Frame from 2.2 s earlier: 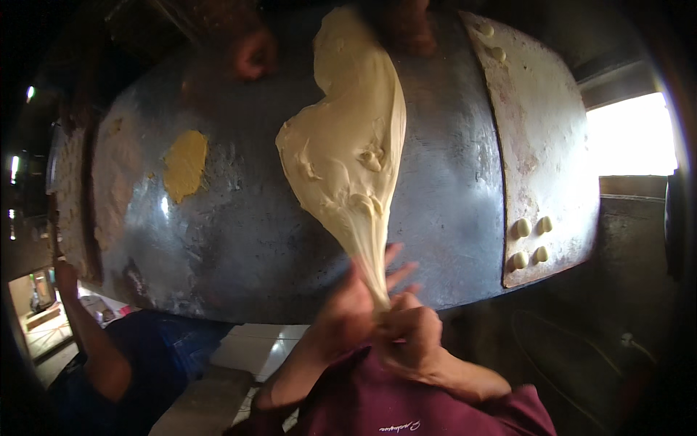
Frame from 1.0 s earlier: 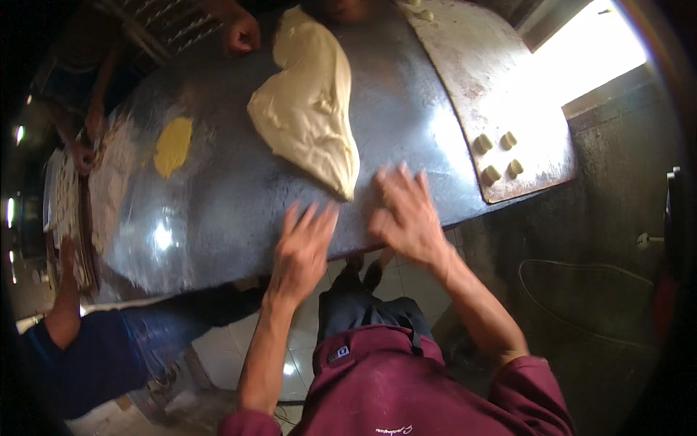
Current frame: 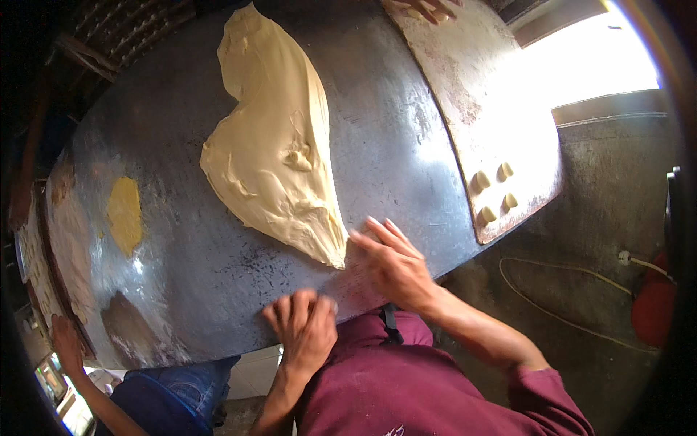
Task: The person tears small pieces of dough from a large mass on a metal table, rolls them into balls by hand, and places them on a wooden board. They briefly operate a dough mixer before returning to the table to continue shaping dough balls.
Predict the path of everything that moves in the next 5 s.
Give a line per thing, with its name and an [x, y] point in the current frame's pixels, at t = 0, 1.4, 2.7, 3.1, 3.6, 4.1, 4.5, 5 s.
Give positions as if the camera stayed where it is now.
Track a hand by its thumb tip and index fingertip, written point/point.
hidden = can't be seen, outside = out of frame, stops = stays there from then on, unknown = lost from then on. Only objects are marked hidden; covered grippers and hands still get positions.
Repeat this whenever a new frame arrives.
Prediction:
small dough ball: hidden hidden [484, 163] [522, 166] hidden hidden hidden hidden
small dough ball: hidden hidden [531, 216] [530, 198] hidden hidden hidden hidden
left hand: [307, 300]/[306, 297] [288, 284]/[278, 257] [493, 176]/[495, 155] [524, 212]/[507, 179] [358, 382]/[351, 379] outside outside outside
right hand: [376, 241]/[363, 223] [384, 225]/[381, 201] [518, 213]/[551, 203] [542, 222]/[549, 218] [337, 351]/[330, 346] [304, 326]/[303, 321] [208, 387]/[206, 382] [178, 349]/[178, 343]

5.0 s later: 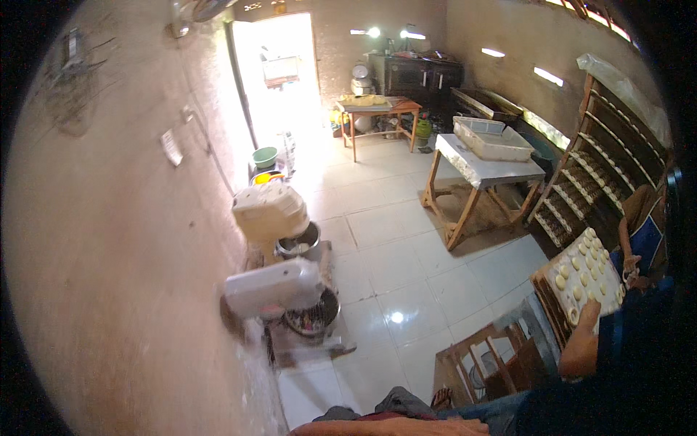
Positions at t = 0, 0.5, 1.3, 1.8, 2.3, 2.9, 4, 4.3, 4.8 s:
left hand: [449, 421]/[455, 423] [464, 210]/[474, 224] [311, 179]/[309, 183] [289, 193]/[277, 195] [287, 192]/[275, 193] [283, 190]/[271, 196] [282, 196]/[271, 201] [281, 199]/[269, 204] [281, 194]/[272, 197]
right hand: [440, 404]/[443, 403] [457, 280]/[457, 282] [302, 199]/[302, 204] [279, 188]/[268, 205] [317, 265]/[307, 262] [311, 263]/[305, 262] [304, 262]/[302, 263] [308, 254]/[305, 254] [306, 220]/[306, 225]

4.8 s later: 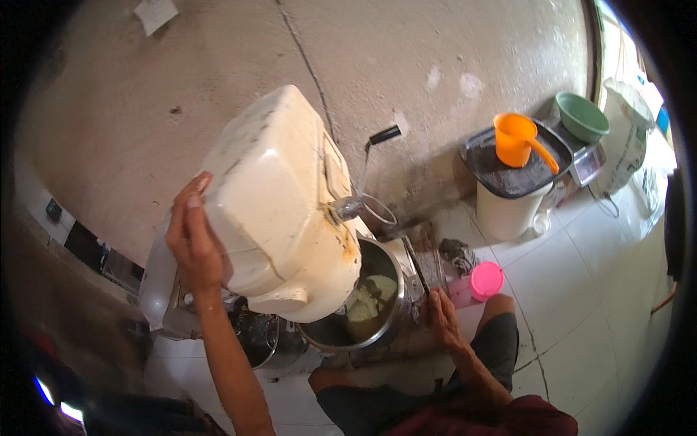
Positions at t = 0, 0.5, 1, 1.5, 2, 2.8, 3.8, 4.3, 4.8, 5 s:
thin metal rod tool: [417, 268] [392, 248] [372, 265] [400, 192] [408, 170] hidden hidden hidden hidden hidden
left hand: [190, 198]/[203, 177] [195, 192]/[209, 173] [256, 288]/[210, 253] [281, 281]/[236, 256] [269, 286]/[242, 261] [269, 295]/[242, 261] [122, 414]/[133, 410] [62, 317]/[71, 308] [82, 340]/[91, 340] [90, 347]/[95, 349]
right hand: [430, 295]/[421, 301] [404, 275]/[400, 273] [371, 266]/[393, 256] [360, 166]/[363, 179] [403, 175]/[396, 177] [449, 268]/[444, 271] [171, 434]/outside [60, 310]/[71, 297] [94, 343]/[96, 342] [101, 342]/[106, 345]

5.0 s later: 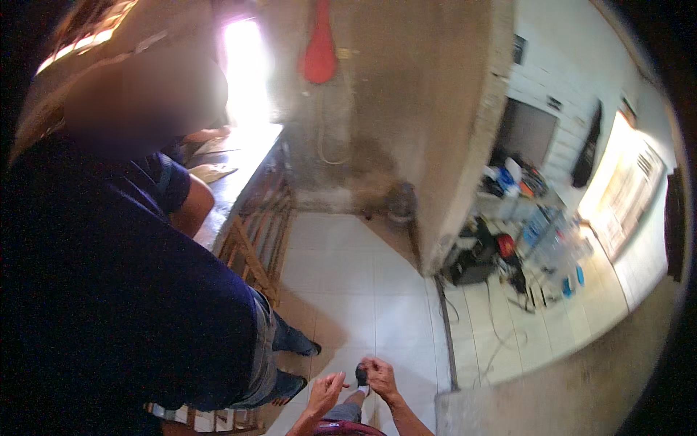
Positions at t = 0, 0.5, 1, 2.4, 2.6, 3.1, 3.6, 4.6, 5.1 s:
left hand: [346, 378]/[346, 385] [383, 254]/[375, 261] [340, 227]/[335, 232] [249, 159]/[243, 168] [232, 183]/[230, 186] [245, 191]/[249, 195] [224, 169]/[226, 172] [249, 183]/[246, 182] [240, 192]/[239, 190]
right hand: [366, 363]/[364, 367] [425, 335]/[427, 341] [376, 205]/[375, 208] [232, 166]/[229, 167] [233, 173]/[232, 169] [239, 185]/[235, 185] [252, 161]/[243, 162] [250, 171]/[241, 170] [243, 169]/[235, 166]

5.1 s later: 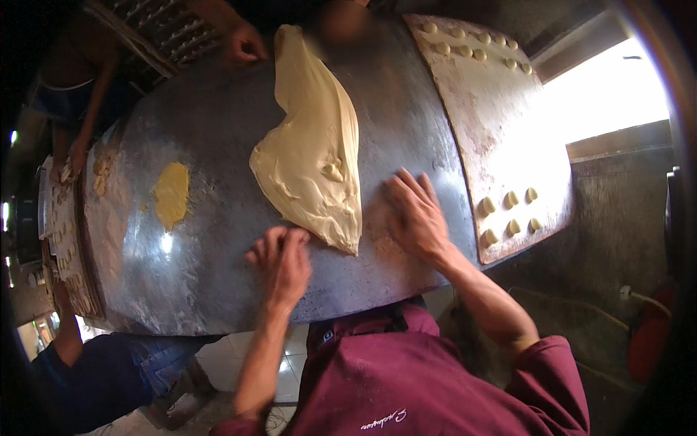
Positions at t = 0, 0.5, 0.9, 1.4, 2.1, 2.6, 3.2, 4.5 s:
large dough mass: [310, 153] [310, 153] [310, 153] [310, 153] [309, 144] [314, 150] [303, 139] [311, 150]
small dough ball: hidden hidden [399, 231] [562, 232] [551, 219] stops
left hand: [309, 271]/[310, 268] [313, 283]/[316, 284] [277, 270]/[277, 269] [551, 200]/[555, 185] [284, 288]/[284, 287] [325, 291]/[330, 297] [321, 181]/[346, 171] [336, 278]/[338, 271]
right hand: [397, 222]/[393, 195] [384, 241]/[375, 216] [391, 237]/[399, 213] [550, 224]/[584, 241] [337, 254]/[340, 242] [346, 279]/[350, 268] [351, 337]/[346, 309] [385, 232]/[380, 209]

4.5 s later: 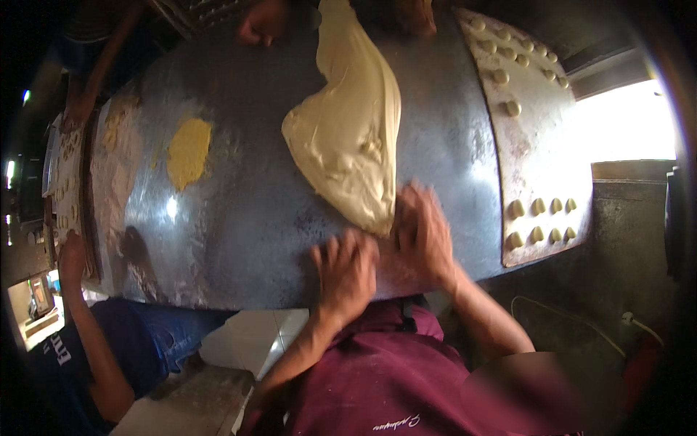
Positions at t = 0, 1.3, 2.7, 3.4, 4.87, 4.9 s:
small dough ball: hidden [182, 250] hidden [479, 171] [587, 206] [587, 206]
small dough ball: hidden [306, 265] hidden [549, 228] [586, 231] [586, 231]
left hand: [356, 262]/[360, 255] [195, 226]/[152, 224] [325, 243]/[331, 242] [498, 187]/[505, 155] [323, 297]/[323, 300] [312, 308]/[310, 307]
right hand: [415, 220]/[414, 195] [374, 183]/[366, 154] [424, 210]/[425, 171] [526, 224]/[566, 212] [329, 290]/[337, 283] [306, 304]/[314, 296]

